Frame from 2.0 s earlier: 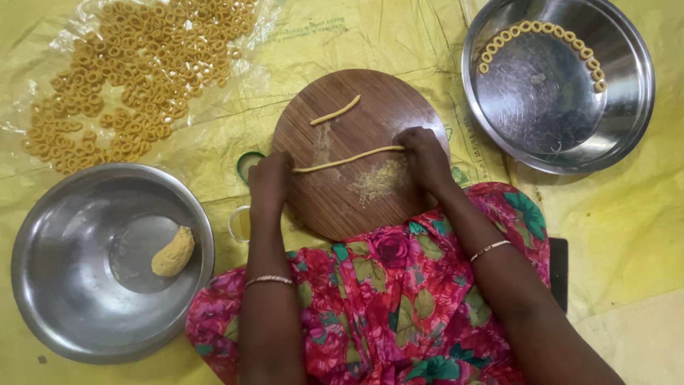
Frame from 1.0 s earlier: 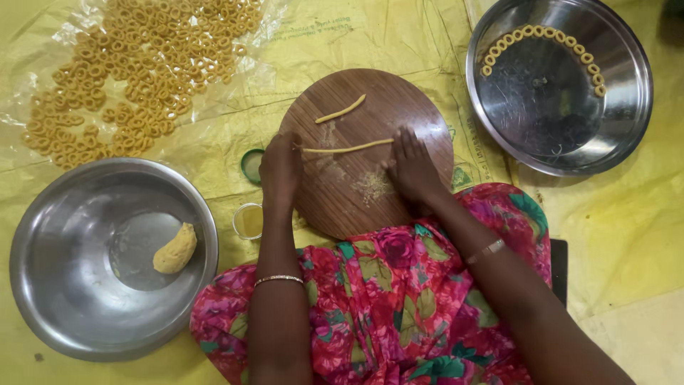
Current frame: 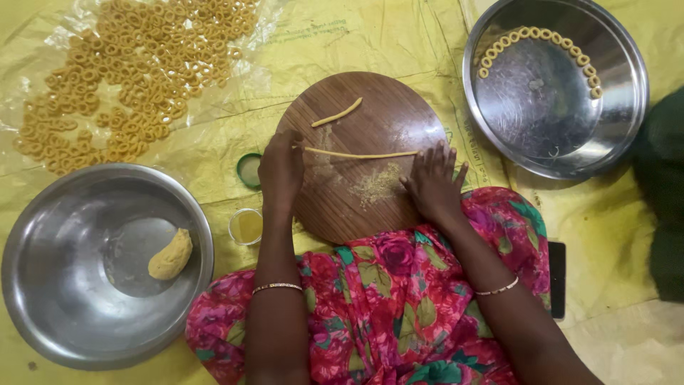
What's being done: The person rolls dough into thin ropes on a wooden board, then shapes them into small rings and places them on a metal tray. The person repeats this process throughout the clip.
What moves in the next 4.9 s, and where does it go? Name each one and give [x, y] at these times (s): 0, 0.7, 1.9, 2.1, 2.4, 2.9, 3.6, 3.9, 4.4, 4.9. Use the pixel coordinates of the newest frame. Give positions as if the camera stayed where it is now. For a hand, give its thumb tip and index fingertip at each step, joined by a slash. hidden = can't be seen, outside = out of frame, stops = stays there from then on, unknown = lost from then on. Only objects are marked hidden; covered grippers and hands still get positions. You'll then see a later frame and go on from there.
long thin dough rope: [361, 156] [362, 145] [359, 147] [361, 142] [362, 149] [349, 143] [349, 137] [347, 153] [345, 145] [344, 140]
left hand: [297, 145]/[298, 136] [297, 147]/[299, 137] [293, 141]/[291, 133] [298, 140]/[291, 135] [290, 143]/[288, 142] [284, 148]/[280, 149] [253, 138]/[251, 133] [245, 134]/[243, 127] stops
right hand: [402, 176]/[421, 148] [414, 156]/[428, 132] [409, 164]/[423, 135] [414, 160]/[426, 133] [427, 155]/[440, 134] [385, 157]/[398, 124] [347, 160]/[357, 125] [352, 183]/[357, 149] [322, 173]/[329, 138] [294, 165]/[298, 130]

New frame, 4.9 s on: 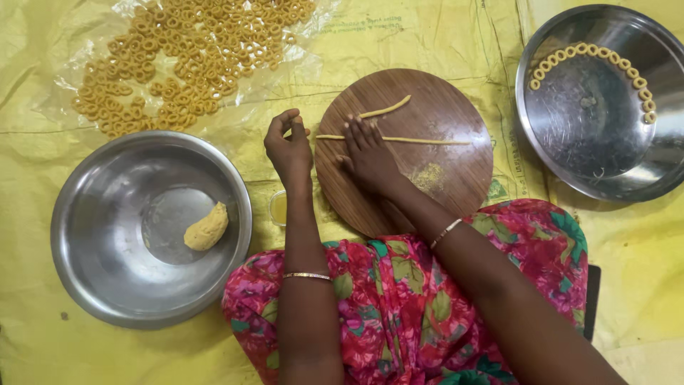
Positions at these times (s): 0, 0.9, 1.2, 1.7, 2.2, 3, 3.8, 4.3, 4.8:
long thin dough rope: [392, 139] [393, 143] [401, 130] [416, 106] [402, 120] [410, 110] [412, 111] [414, 114] [410, 122]
left hand: [297, 118]/[295, 112] [299, 115]/[296, 109] [305, 117]/[303, 112] [359, 152]/[363, 145] [379, 158]/[380, 155] [397, 147]/[398, 143] [404, 154]/[403, 150] [403, 165]/[401, 154] [383, 149]/[378, 145]
right hand: [339, 158]/[347, 124] [319, 151]/[318, 142] [411, 69]/[414, 61] [436, 157]/[438, 145] [409, 181]/[408, 168] [419, 154]/[416, 149] [417, 156]/[412, 152] [408, 165]/[408, 157] [406, 175]/[402, 165]

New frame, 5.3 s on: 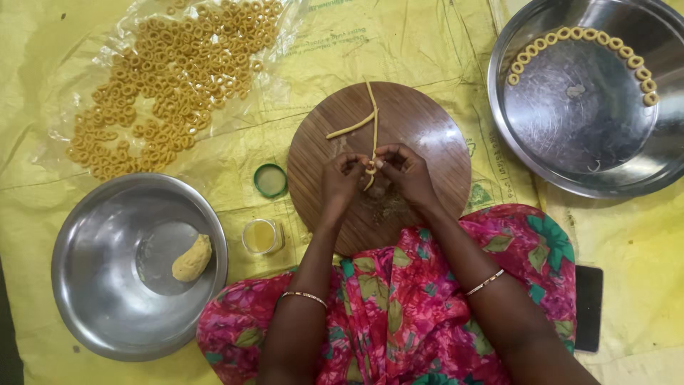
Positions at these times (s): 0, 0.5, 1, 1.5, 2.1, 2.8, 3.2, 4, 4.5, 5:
long thin dough rope: [375, 134] [375, 134] [375, 134] [375, 134] [375, 134] [375, 134] [370, 131] [360, 131] [365, 127] [368, 129]
small dough ring: [371, 168] [372, 171] [372, 173] [365, 164] [366, 165] [355, 163] [347, 177] [328, 155] stops
left hand: [365, 161]/[366, 159] [371, 164]/[371, 165] [364, 165]/[366, 160] [356, 162]/[354, 154] [358, 164]/[353, 154] [352, 159]/[347, 153] [339, 169]/[341, 168] [351, 160]/[359, 162] [359, 157]/[363, 152] [362, 160]/[366, 157]
right hand: [380, 165]/[378, 154] [379, 165]/[378, 152] [378, 164]/[378, 151] [376, 164]/[372, 157] [374, 163]/[370, 157] [374, 163]/[371, 155] [363, 193]/[355, 182] [358, 194]/[357, 185] [378, 161]/[372, 157] [372, 168]/[373, 163]

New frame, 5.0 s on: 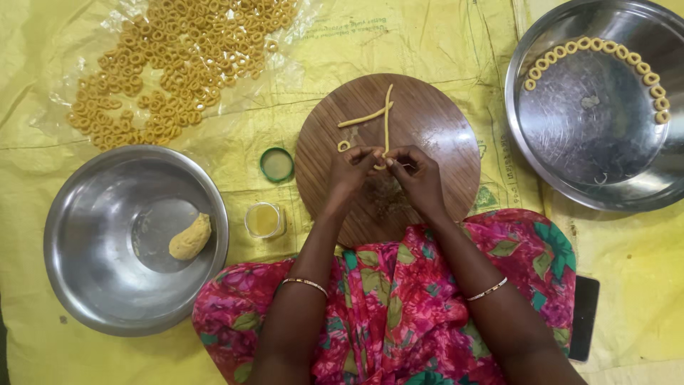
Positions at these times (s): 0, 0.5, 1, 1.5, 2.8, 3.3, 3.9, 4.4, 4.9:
long thin dough rope: [386, 121] [386, 122] [386, 121] [394, 129] [392, 141] [392, 141] [392, 141] [393, 136] [377, 137]
small dough ring: hidden hidden hidden hidden [384, 164] [385, 166] [373, 161] [369, 165] hidden
left hand: [377, 152]/[381, 150] [379, 157]/[381, 155] [382, 158]/[382, 155] [375, 158]/[368, 152] [378, 151]/[380, 152] [384, 158]/[382, 152] [368, 152]/[371, 150] [364, 161]/[364, 149] [373, 148]/[375, 147]
right hand: [388, 161]/[389, 157] [388, 160]/[389, 159] [394, 160]/[386, 148] [385, 169]/[385, 160] [391, 156]/[395, 148] [392, 158]/[394, 150] [393, 160]/[389, 153] [404, 155]/[406, 147] [395, 162]/[394, 157]

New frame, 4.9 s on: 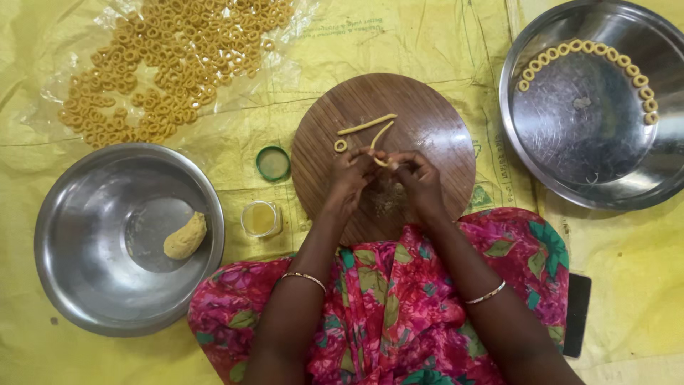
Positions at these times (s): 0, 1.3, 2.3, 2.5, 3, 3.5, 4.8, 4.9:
long thin dough rope: [375, 141] [396, 146] [437, 149] [437, 149] [437, 149] [437, 149] [381, 138] [380, 137]
left hand: [370, 152]/[373, 151] [383, 160]/[377, 152] [382, 156]/[383, 154] [382, 158]/[382, 153] [380, 162]/[380, 151] [377, 159]/[378, 154] [373, 149]/[367, 139] [374, 150]/[370, 140]

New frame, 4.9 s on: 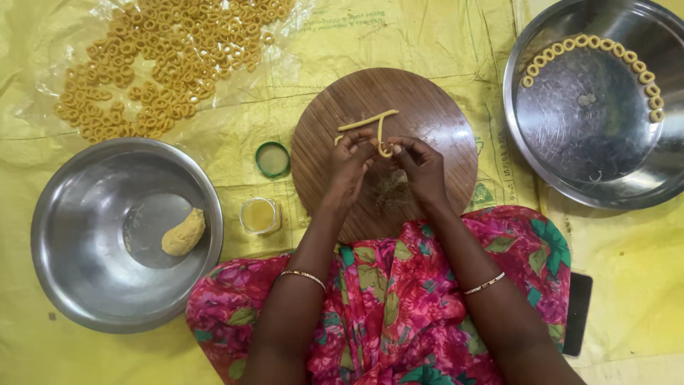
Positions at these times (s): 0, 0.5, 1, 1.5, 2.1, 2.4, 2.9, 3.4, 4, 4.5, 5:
long thin dough rope: [381, 129] hidden hidden hidden hidden hidden hidden hidden hidden [428, 155] [428, 155]
small dough ring: hidden hidden hidden [364, 143] hidden hidden hidden hidden [382, 148] [392, 148] [390, 148]
small dough ring: hidden [384, 154] [383, 155] [379, 148] [385, 157] [388, 159] [389, 157] [385, 153] [396, 148] [532, 103] [522, 94]
left hand: [374, 143]/[369, 132] [381, 144]/[381, 139] [385, 148]/[381, 137] [361, 133]/[361, 128] [384, 150]/[384, 146] [384, 153]/[383, 149] [381, 151]/[383, 142] [378, 144]/[379, 137] [385, 151]/[380, 134] [387, 145]/[386, 136] [388, 147]/[384, 139]
right hand: [395, 149]/[391, 141] [389, 149]/[389, 146] [391, 151]/[392, 146] [410, 150]/[409, 144] [390, 154]/[390, 147] [393, 154]/[391, 148] [400, 149]/[397, 142] [395, 151]/[390, 146] [401, 149]/[404, 141] [543, 101]/[546, 100] [532, 96]/[535, 94]

